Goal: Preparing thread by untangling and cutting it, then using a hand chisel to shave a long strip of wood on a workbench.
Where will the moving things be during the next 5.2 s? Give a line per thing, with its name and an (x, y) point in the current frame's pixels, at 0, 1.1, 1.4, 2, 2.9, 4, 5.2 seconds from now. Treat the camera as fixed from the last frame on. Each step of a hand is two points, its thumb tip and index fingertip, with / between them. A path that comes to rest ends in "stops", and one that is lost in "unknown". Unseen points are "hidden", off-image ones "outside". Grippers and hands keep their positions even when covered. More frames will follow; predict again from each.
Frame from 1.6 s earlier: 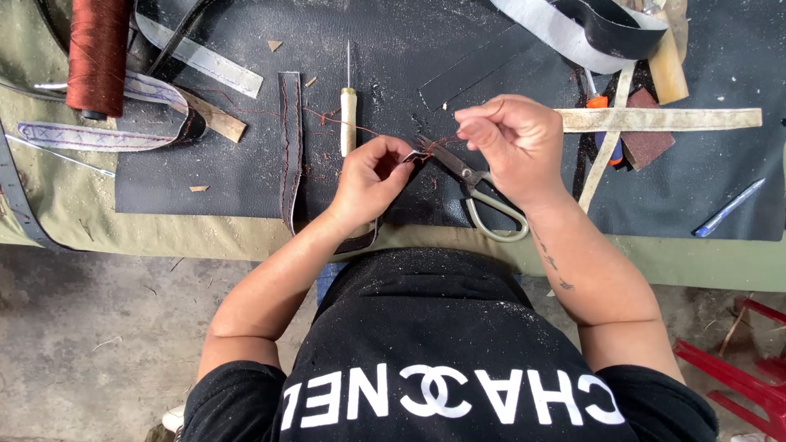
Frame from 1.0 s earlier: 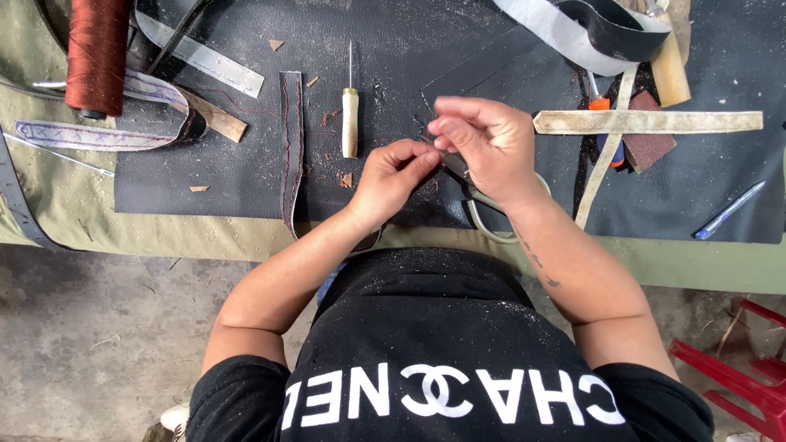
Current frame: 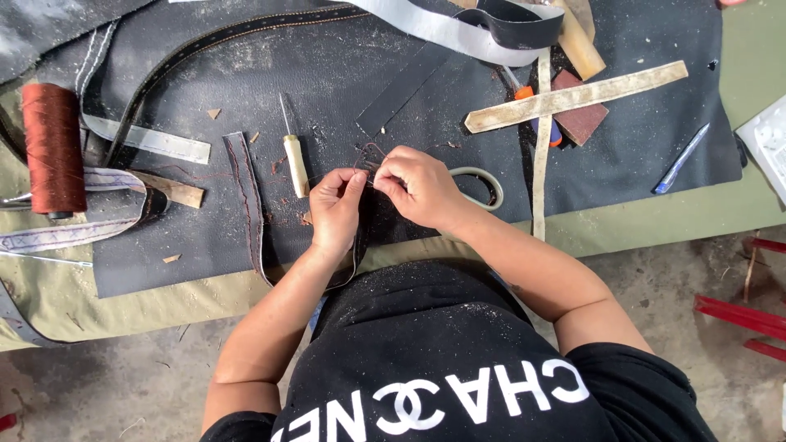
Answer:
dark leather strap with red stitching: (263, 264) (329, 261) (332, 261) (339, 265) (340, 250) (350, 249) (347, 259)
length of red thread: (370, 174) (367, 165) (369, 163) (382, 160) (374, 117) (385, 136) (355, 133)
left hand: (362, 171)/(365, 173) (324, 154)/(322, 160) (328, 153)/(324, 157) (357, 155)/(359, 158) (359, 131)/(362, 133) (380, 139)/(386, 141) (353, 138)/(360, 146)
right hand: (374, 178)/(383, 186) (404, 129)/(405, 143) (403, 134)/(404, 144) (394, 133)/(393, 136) (384, 106)/(381, 106) (382, 107)/(378, 98) (368, 139)/(360, 125)

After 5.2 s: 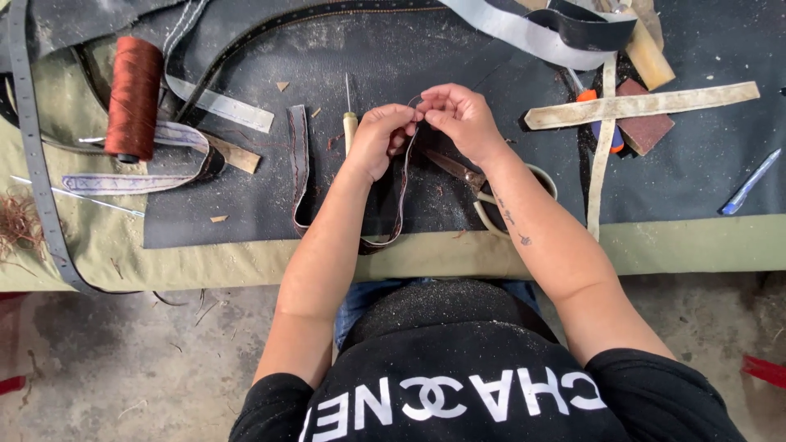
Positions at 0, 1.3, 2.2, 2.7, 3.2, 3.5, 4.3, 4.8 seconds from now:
length of red thread: (415, 106) (420, 116) (424, 121) (422, 114) (425, 107) (428, 114) (429, 113) (436, 95)
left hand: (412, 111)/(418, 119) (415, 116)/(412, 112) (431, 122)/(422, 113) (422, 113)/(426, 97) (423, 106)/(425, 104) (429, 114)/(426, 108) (424, 114)/(422, 114) (420, 105)/(420, 107)
right hand: (427, 114)/(421, 98) (428, 143)/(429, 146) (420, 139)/(421, 110) (420, 137)/(424, 114) (433, 108)/(425, 111) (424, 124)/(424, 123) (432, 119)/(433, 125) (459, 92)/(468, 98)

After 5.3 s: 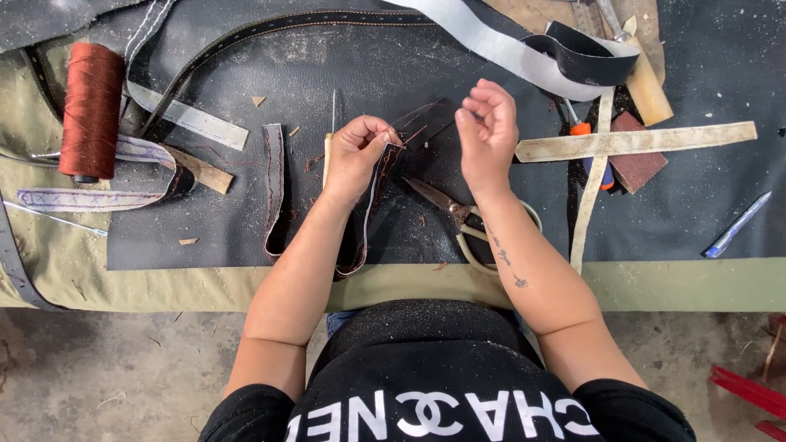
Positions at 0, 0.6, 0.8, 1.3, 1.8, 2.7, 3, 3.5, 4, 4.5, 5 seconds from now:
dark leather strap with red stitching: (354, 260) (361, 258) (360, 259) (359, 259) (352, 255) (357, 255) (358, 259) (355, 260) (350, 256) (350, 257) (339, 236)
length of red thread: (414, 130) (410, 132) (407, 135) (407, 135) (402, 141) (406, 136) (401, 141) (403, 138) (401, 132) (398, 129) (404, 117)
left hand: (391, 130)/(389, 131) (408, 142)/(406, 140) (408, 141)/(407, 141) (404, 140)/(403, 138) (393, 128)/(394, 129) (399, 135)/(402, 133) (387, 130)/(391, 134) (379, 124)/(379, 132) (352, 115)/(353, 116) (252, 77)/(269, 91) (360, 23)/(376, 36)
right hand: (462, 110)/(476, 97) (406, 146)/(411, 127) (406, 146)/(408, 139) (414, 138)/(409, 135) (407, 147)/(408, 146) (415, 135)/(414, 138) (421, 147)/(421, 152) (420, 131)/(419, 135) (429, 125)/(428, 129) (423, 121)/(423, 128) (428, 122)/(428, 132)

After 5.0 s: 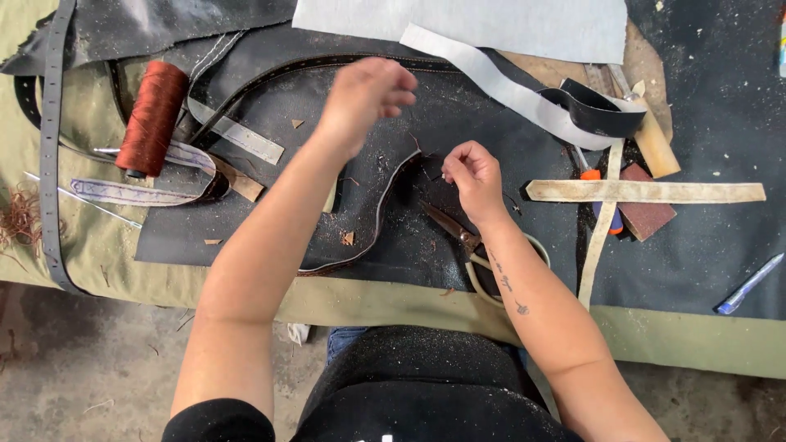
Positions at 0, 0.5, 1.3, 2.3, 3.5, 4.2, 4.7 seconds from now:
dark leather strap with red stitching: (356, 255) (368, 245) (374, 266) (392, 273) stops
length of red thread: (427, 152) (455, 159) (445, 166) (442, 178) (444, 179) (430, 161) (436, 171)
left hand: (397, 70)/(409, 81) (491, 122)/(492, 127) (423, 142)/(434, 144) (439, 187)/(435, 191) (440, 179)/(444, 185) (424, 162)/(431, 167) (439, 178)/(441, 179)
right hand: (449, 159)/(448, 168) (461, 150)/(449, 158) (470, 144)/(464, 149) (448, 162)/(448, 143) (452, 166)/(448, 174) (463, 152)/(466, 149) (438, 169)/(438, 168)

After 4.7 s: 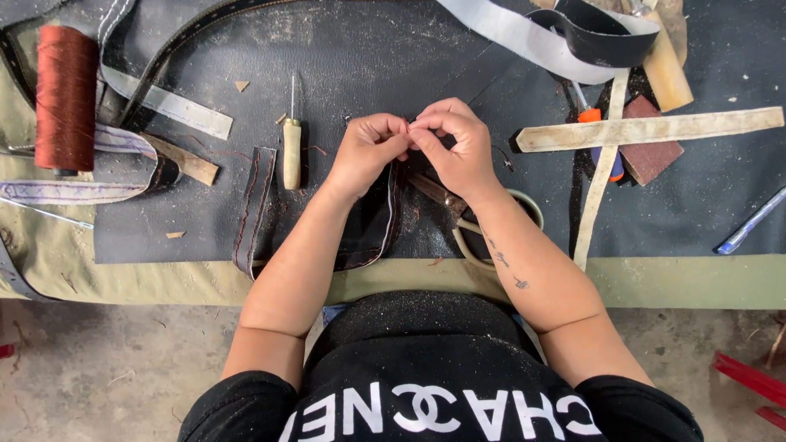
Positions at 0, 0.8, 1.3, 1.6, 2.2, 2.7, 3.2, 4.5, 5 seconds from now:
left hand: (414, 136)/(416, 138) (412, 147)/(404, 138) (411, 149)/(400, 141) (412, 146)/(402, 142) (405, 140)/(408, 141) (409, 134)/(415, 137) (405, 129)/(407, 132) stops
right hand: (409, 129)/(409, 128) (426, 130)/(418, 136) (417, 130)/(410, 120) (413, 153)/(400, 123) (410, 155)/(404, 120) (411, 140)/(407, 138) stops

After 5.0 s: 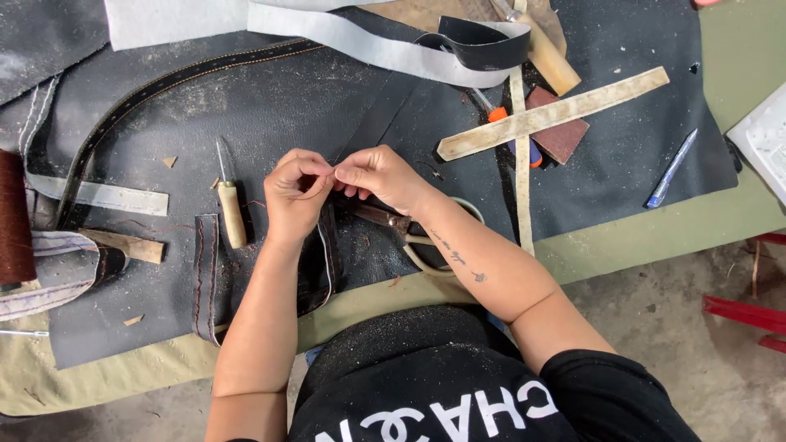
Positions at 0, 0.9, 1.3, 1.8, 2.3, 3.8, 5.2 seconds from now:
dark leather strap with red stitching: (322, 297) (320, 296) (316, 297) (310, 291) (319, 297) (272, 287) (225, 320)
length of red thread: (334, 171) (336, 175) (335, 173) (338, 177) (374, 167) (351, 128) (366, 129)
left hand: (337, 168)/(334, 171) (334, 171)/(324, 171) (340, 177)/(330, 170) (333, 172)/(326, 171) (285, 154)/(283, 153) (316, 321)/(369, 256) (362, 154)/(361, 148)
right hand: (335, 174)/(331, 177) (341, 168)/(344, 176) (345, 159)/(347, 168) (346, 170)/(346, 170) (376, 122)/(381, 120) (362, 127)/(374, 96) (426, 110)/(402, 82)

